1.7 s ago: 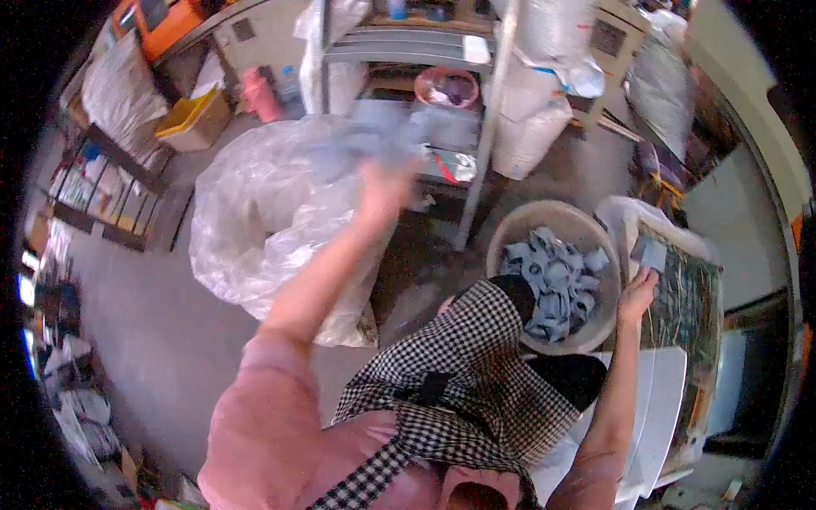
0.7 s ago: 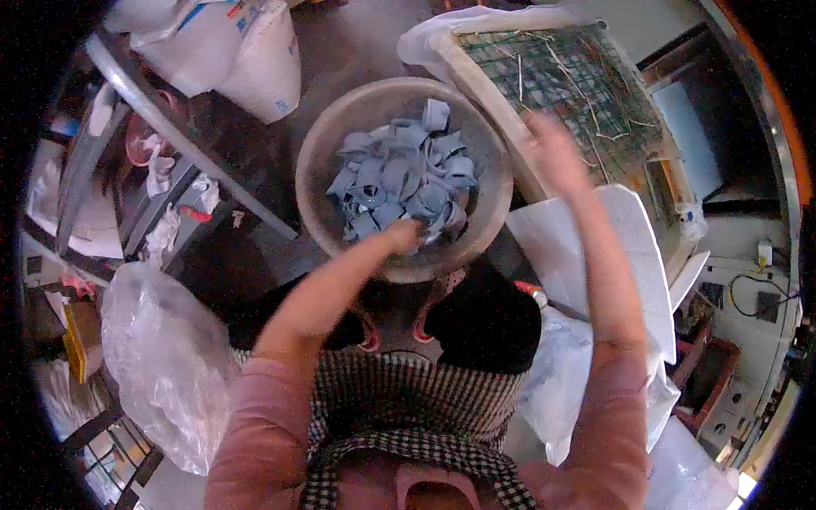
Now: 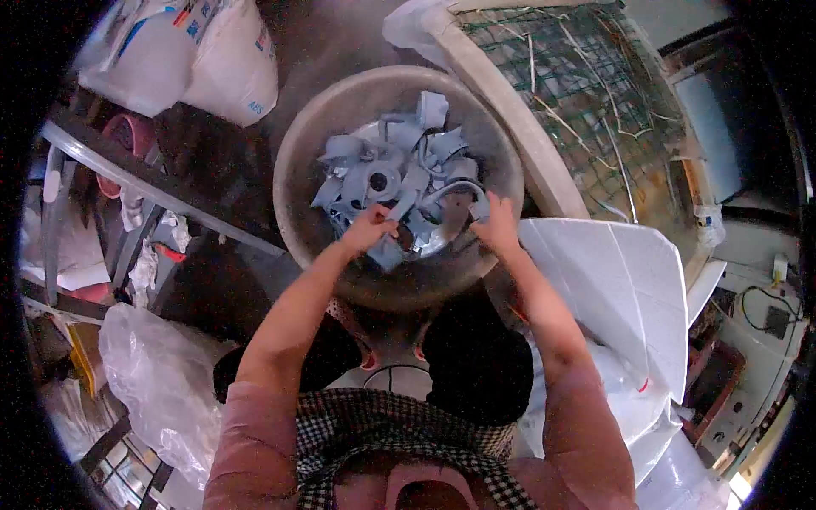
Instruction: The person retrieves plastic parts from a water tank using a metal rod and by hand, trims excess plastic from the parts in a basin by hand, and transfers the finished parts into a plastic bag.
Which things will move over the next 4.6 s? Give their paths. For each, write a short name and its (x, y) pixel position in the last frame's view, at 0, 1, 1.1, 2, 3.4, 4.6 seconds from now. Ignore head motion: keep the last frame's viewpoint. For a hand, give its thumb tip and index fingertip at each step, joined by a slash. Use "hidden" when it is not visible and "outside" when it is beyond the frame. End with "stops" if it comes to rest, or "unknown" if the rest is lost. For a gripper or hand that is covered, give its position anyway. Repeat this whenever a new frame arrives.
bunch of gray plastic handles: (398, 208) (340, 176) (341, 181) (382, 195) (399, 152) hidden
left hand: (397, 227)/(391, 221) (334, 169)/(327, 182) (330, 175)/(327, 188) (392, 261)/(361, 208) (400, 202)/(373, 155) (123, 408)/(110, 403)
right hand: (475, 225)/(491, 192) (426, 192)/(415, 169) (430, 185)/(434, 160) (452, 147)/(481, 117) (451, 179)/(473, 109) (380, 224)/(362, 202)

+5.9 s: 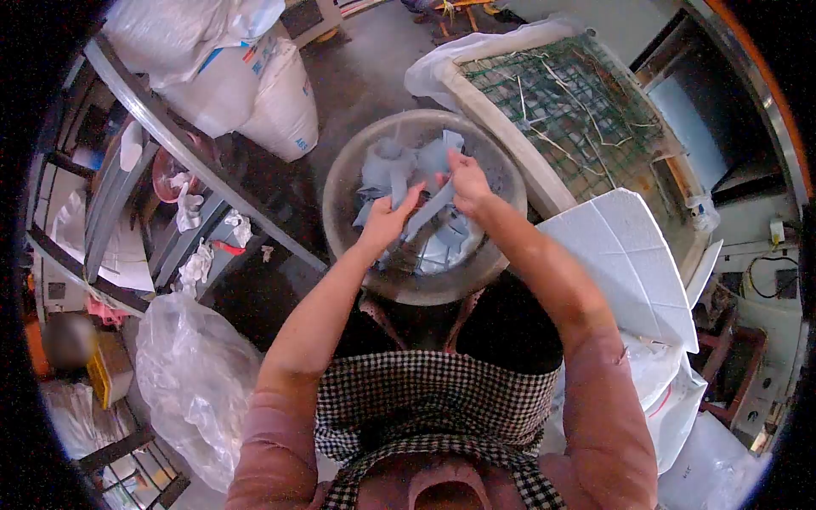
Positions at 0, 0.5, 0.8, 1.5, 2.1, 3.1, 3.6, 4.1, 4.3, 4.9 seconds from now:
bunch of gray plastic handles: (402, 172) (394, 171) (397, 169) (418, 176) (411, 168) (363, 146) (258, 213) (317, 173) (318, 172) (375, 210)
left hand: (422, 196)/(423, 187) (441, 233)/(430, 214) (435, 236)/(427, 215) (460, 241)/(446, 223) (452, 193)/(444, 200) (392, 187)/(381, 198) (302, 248)/(297, 253) (342, 223)/(339, 222) (346, 213)/(338, 216) (393, 200)/(392, 208)
right hand: (446, 151)/(444, 157) (393, 193)/(409, 158) (394, 201)/(405, 160) (411, 207)/(429, 171) (459, 193)/(464, 182) (594, 128)/(596, 127) (517, 105)/(518, 100) (410, 247)/(406, 243) (404, 246)/(403, 240) (393, 219)/(392, 207)

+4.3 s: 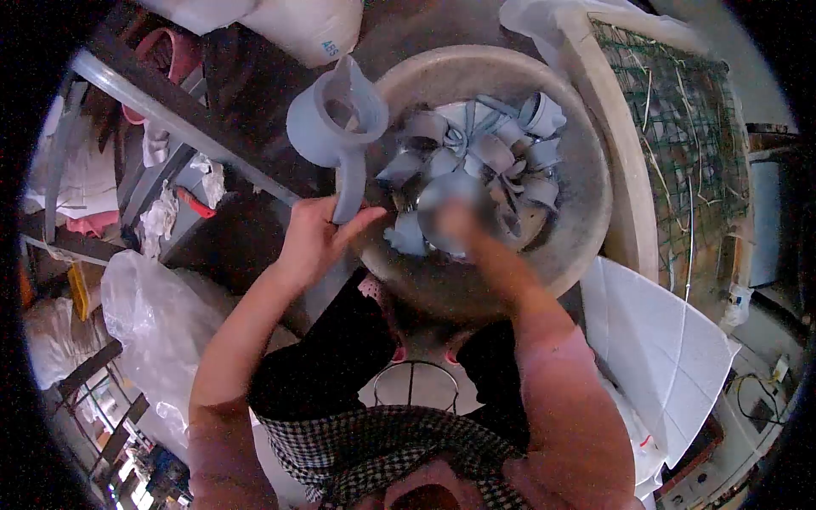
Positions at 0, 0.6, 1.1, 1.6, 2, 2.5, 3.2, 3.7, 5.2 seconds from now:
bunch of gray plastic handles: (338, 125) (423, 206) (422, 170) (465, 256) (490, 281) (417, 218) (466, 274) (450, 293) (106, 417)
left hand: (376, 215)/(359, 212) (458, 203)/(450, 208) (428, 172)/(427, 182) (499, 197)/(490, 193) (398, 178)/(407, 187) (506, 310)/(508, 228) (456, 250)/(532, 204) (418, 199)/(474, 179) (106, 391)/(115, 385)
right hand: (437, 218)/(437, 209) (447, 227)/(451, 205) (505, 194)/(513, 181) (502, 312)/(505, 276) (525, 325)/(545, 254) (564, 258)/(597, 205) (527, 361)/(517, 277) (515, 402)/(536, 328) (649, 358)/(658, 342)

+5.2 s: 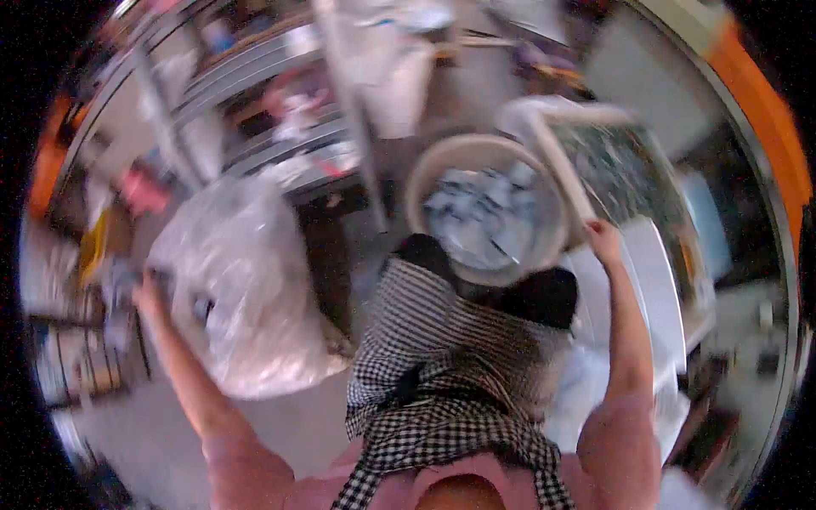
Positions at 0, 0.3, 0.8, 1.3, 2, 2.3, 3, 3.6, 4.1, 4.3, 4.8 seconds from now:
white foam board: (637, 300) (619, 300) (607, 290) (603, 308) (604, 289) (612, 290) (618, 268) (641, 268) (670, 262) (684, 275) (684, 275)
gray plastic handle with ring: hidden hidden (657, 286) (657, 286) (657, 286) (657, 286) (657, 286) (650, 288) (659, 282) (678, 263) (697, 242)
gray plastic handle with ring: hidden hidden hidden (676, 295) (628, 278) (634, 295) hidden hidden hidden hidden hidden
gray plastic handle with ring: hidden hidden hidden (621, 271) (621, 271) (621, 271) (604, 266) hidden hidden hidden hidden
left hand: (146, 264)/(153, 273) (196, 235)/(183, 238) (639, 295)/(666, 273) (641, 306)/(653, 295) (646, 292)/(648, 288) (644, 295)/(649, 289) (642, 291)/(648, 286) (646, 288)/(652, 284) (665, 287)/(674, 277) (671, 265)/(678, 258) (677, 262)/(688, 250)
right hand: (586, 228)/(589, 224) (655, 279)/(670, 267) (656, 345)/(668, 324) (676, 320)/(677, 310) (614, 279)/(620, 277) (614, 300)/(621, 308) (591, 278)/(590, 278) (653, 282)/(659, 277) (659, 295)/(664, 281) (676, 283)/(679, 268) (688, 263)/(690, 259)

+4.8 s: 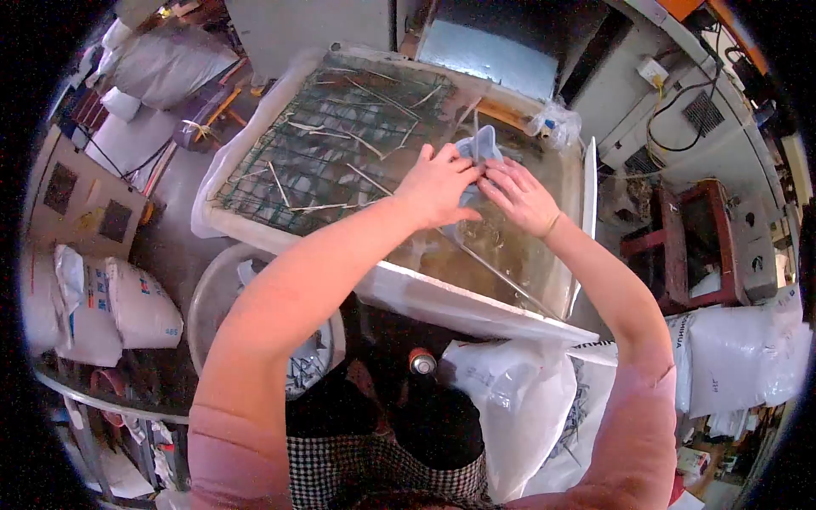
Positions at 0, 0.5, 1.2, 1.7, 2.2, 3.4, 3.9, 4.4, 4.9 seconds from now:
white foam board: (465, 306) (465, 306) (465, 306) (465, 306) (465, 306) (469, 363) (415, 324) (434, 349) (440, 350)
long metal rod: (469, 252) (469, 252) (469, 252) (469, 252) (469, 252) (469, 252) (469, 253) (601, 257) (569, 286)
gray plastic handle with ring: (478, 152) (480, 157) (514, 215) (489, 294) stops
left hand: (474, 216)/(477, 175) (469, 208)/(475, 181) (446, 218)/(447, 198) (436, 375)/(452, 354) (404, 366)/(418, 339) (437, 358)/(424, 335) (419, 349)/(414, 331) stops
right hand: (495, 197)/(492, 187) (492, 215)/(486, 204) (521, 231)/(521, 210) (446, 287)/(431, 282) (428, 276)/(426, 273) (580, 303)/(575, 299) (496, 287)/(498, 277) (642, 282)/(643, 271) (580, 288)/(579, 279)

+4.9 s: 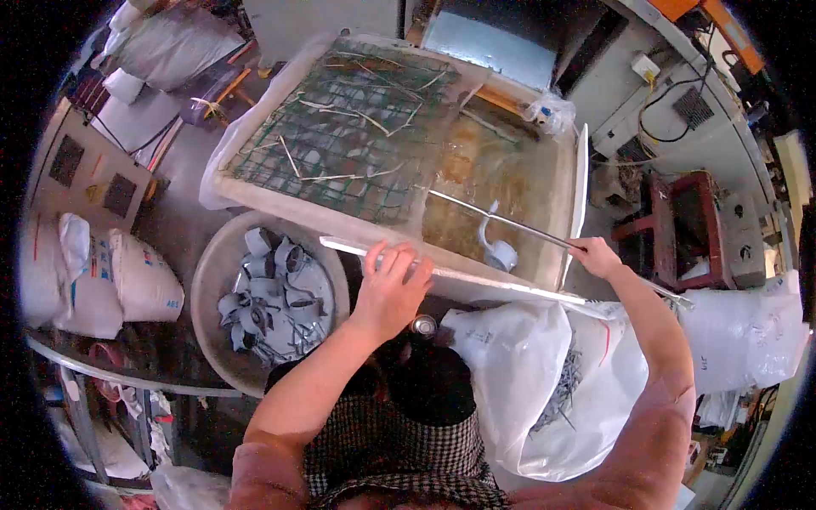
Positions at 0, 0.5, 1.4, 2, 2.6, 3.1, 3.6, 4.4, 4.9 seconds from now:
white foam board: (453, 275) (448, 275) (447, 278) (434, 274) (449, 276) (444, 278) (453, 279) stops
long metal rod: (561, 244) (567, 222) (532, 220) (494, 171) (535, 202) (490, 158) (527, 194) (613, 238) (584, 252)
left hand: (428, 286)/(428, 263) (423, 281)/(424, 264) (418, 276)/(419, 263) (406, 268)/(410, 248) (413, 270)/(418, 259) (420, 274)/(424, 260) stops
right hand: (572, 250)/(571, 244) (581, 225)/(578, 220) (511, 215)/(511, 210) (490, 172)/(492, 170) (541, 213)/(540, 201) (488, 165)/(487, 158) (526, 200)/(525, 187) (668, 261)/(657, 248) (623, 262)/(616, 258)

